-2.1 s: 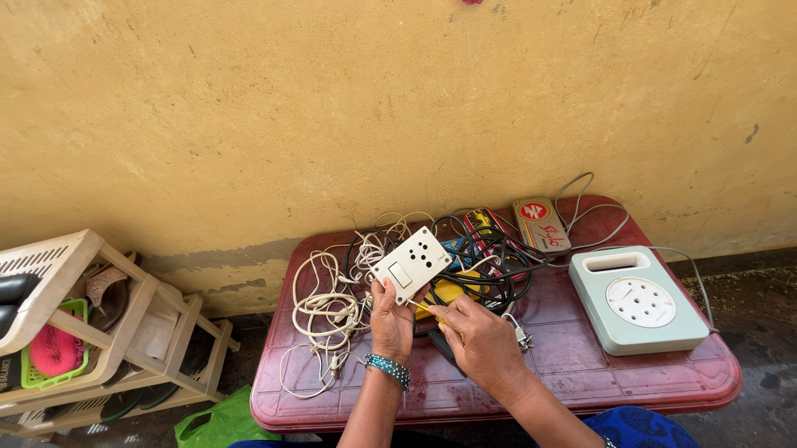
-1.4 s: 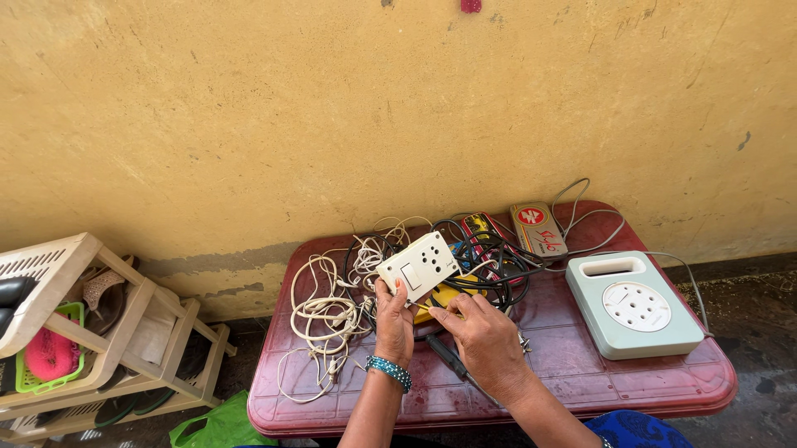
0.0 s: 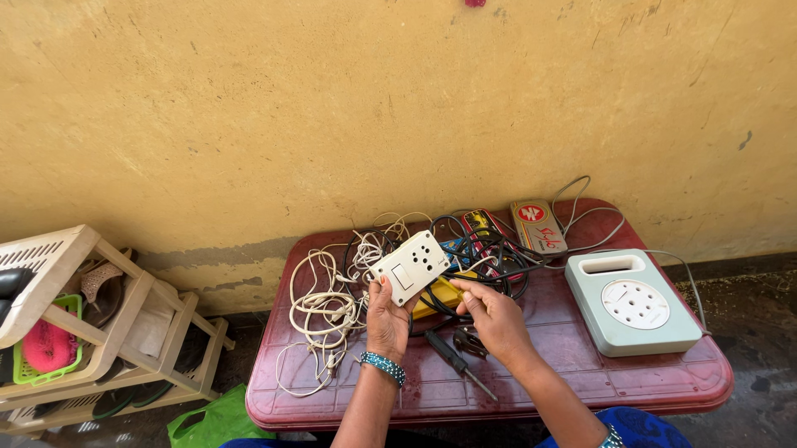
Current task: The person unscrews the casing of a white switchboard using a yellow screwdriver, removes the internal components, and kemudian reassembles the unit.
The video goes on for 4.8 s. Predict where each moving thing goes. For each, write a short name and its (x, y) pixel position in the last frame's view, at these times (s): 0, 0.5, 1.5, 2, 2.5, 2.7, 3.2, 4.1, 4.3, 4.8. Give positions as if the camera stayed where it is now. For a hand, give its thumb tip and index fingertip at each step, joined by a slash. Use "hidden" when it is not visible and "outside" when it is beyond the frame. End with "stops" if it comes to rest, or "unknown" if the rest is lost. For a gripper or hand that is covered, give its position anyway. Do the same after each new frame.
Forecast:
white switchboard: (410, 268) (412, 267) (421, 268) (422, 269) (408, 275) (404, 291) (393, 304) stops
yellow screwdriver: (458, 285) (433, 308) (444, 308) (440, 323) (435, 323) (453, 329) (450, 316) (422, 293) stops
left hand: (382, 277)/(389, 271) (385, 277)/(391, 271) (408, 279)/(401, 273) (408, 281)/(399, 271) (380, 282)/(389, 277) (380, 293)/(386, 288) (368, 307)/(377, 297) (372, 304)/(377, 296) (372, 303)/(378, 294) (382, 309)/(380, 293)
right hand: (467, 296)/(456, 282) (445, 321)/(435, 306) (437, 328)/(435, 310) (435, 333)/(434, 312) (439, 331)/(437, 317) (459, 342)/(453, 316) (448, 326)/(446, 305) (428, 302)/(418, 289) stops

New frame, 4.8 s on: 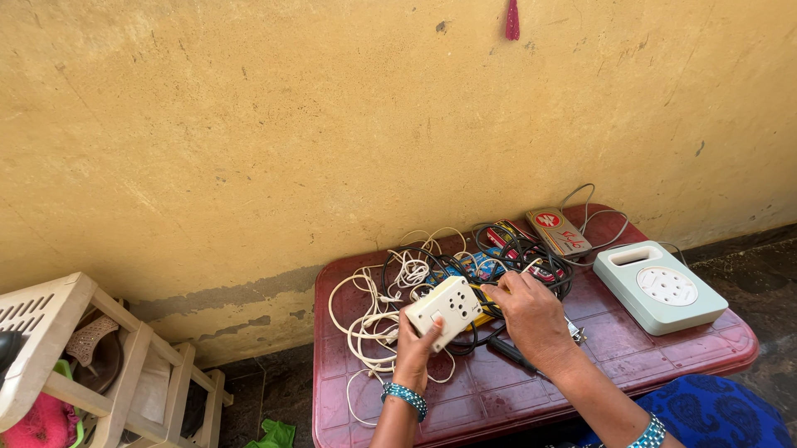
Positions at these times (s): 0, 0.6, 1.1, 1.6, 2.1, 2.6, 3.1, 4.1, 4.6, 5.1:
yellow screwdriver: (492, 290) (492, 302) (487, 297) (487, 291) (487, 293) (488, 293) (486, 294) (493, 300) (475, 326) (491, 301)
left hand: (439, 316)/(424, 304) (451, 331)/(426, 302) (423, 311)/(420, 305) (427, 312)/(419, 306) (428, 313)/(420, 306) (433, 314)/(421, 306) (442, 319)/(419, 301) (407, 307)/(410, 299) (399, 318)/(426, 302) (453, 333)/(451, 307)
right hand: (503, 301)/(486, 287) (495, 304)/(490, 292) (500, 303)/(489, 291) (500, 300)/(485, 288) (504, 306)/(483, 291) (498, 308)/(483, 290) (491, 298)/(482, 288) (493, 309)/(484, 284) (454, 335)/(457, 320) (461, 327)/(470, 298)

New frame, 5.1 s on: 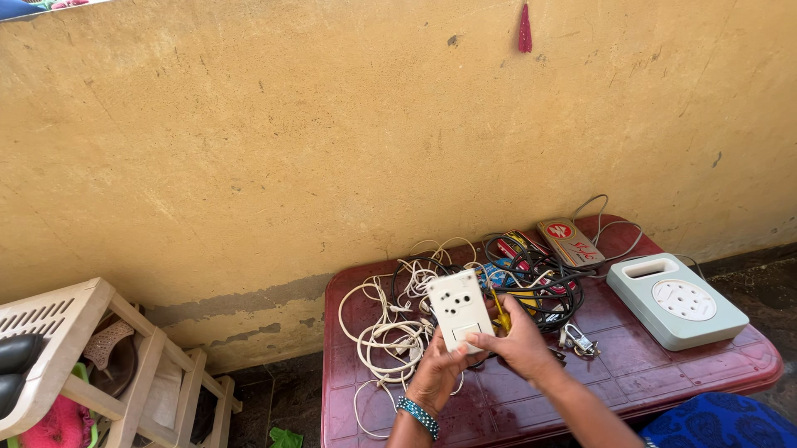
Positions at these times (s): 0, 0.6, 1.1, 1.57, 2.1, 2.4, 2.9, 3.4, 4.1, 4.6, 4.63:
white switchboard: (460, 312) (446, 322) (452, 321) (459, 324) (460, 325) (463, 327) (457, 322) (453, 325) (464, 330) stops
yellow screwdriver: (501, 310) (525, 306) (497, 318) (492, 307) (494, 307) (495, 309) (497, 315) (508, 305) stops
left hand: (461, 341)/(460, 315) (443, 332)/(438, 314) (455, 329)/(443, 314) (462, 334)/(451, 313) (463, 333)/(450, 312) (471, 339)/(452, 312) (474, 344)/(448, 309) (453, 330)/(442, 311) (467, 338)/(452, 314) stops
right hand: (470, 335)/(479, 306) (523, 322)/(515, 290) (493, 327)/(482, 303) (495, 325)/(479, 304) (498, 324)/(480, 307) (500, 327)/(482, 307) (490, 322)/(482, 298) (518, 307)/(502, 290) (523, 321)/(495, 302) stops

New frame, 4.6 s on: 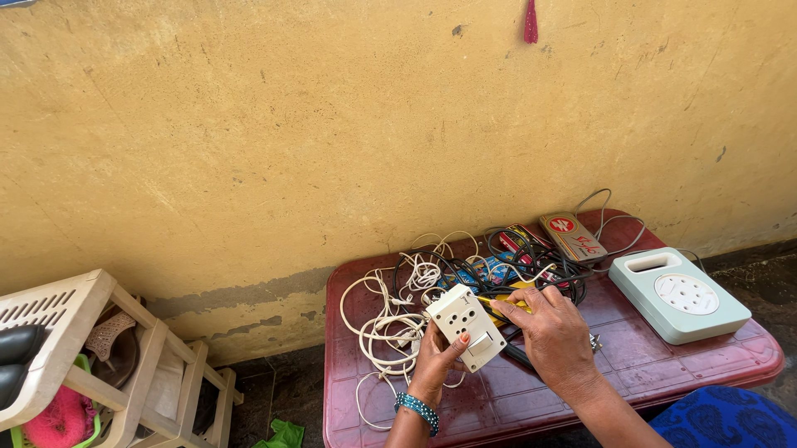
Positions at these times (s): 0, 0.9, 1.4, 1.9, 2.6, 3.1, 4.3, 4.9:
yellow screwdriver: (503, 302) (497, 306) (505, 322) (493, 326) (478, 322) (474, 333) (466, 335) (475, 345)
left hand: (468, 333)/(453, 310) (483, 342)/(453, 305) (470, 336)/(448, 304) (460, 328)/(444, 305) (472, 336)/(455, 310) (471, 335)/(454, 310) (470, 335)/(444, 306) (462, 333)/(446, 308)
right hand: (524, 319)/(496, 302) (504, 323)/(503, 307) (513, 315)/(499, 317) (484, 332)/(477, 310) (497, 340)/(471, 323) (482, 348)/(471, 324) (476, 353)/(467, 328) (482, 336)/(461, 334)

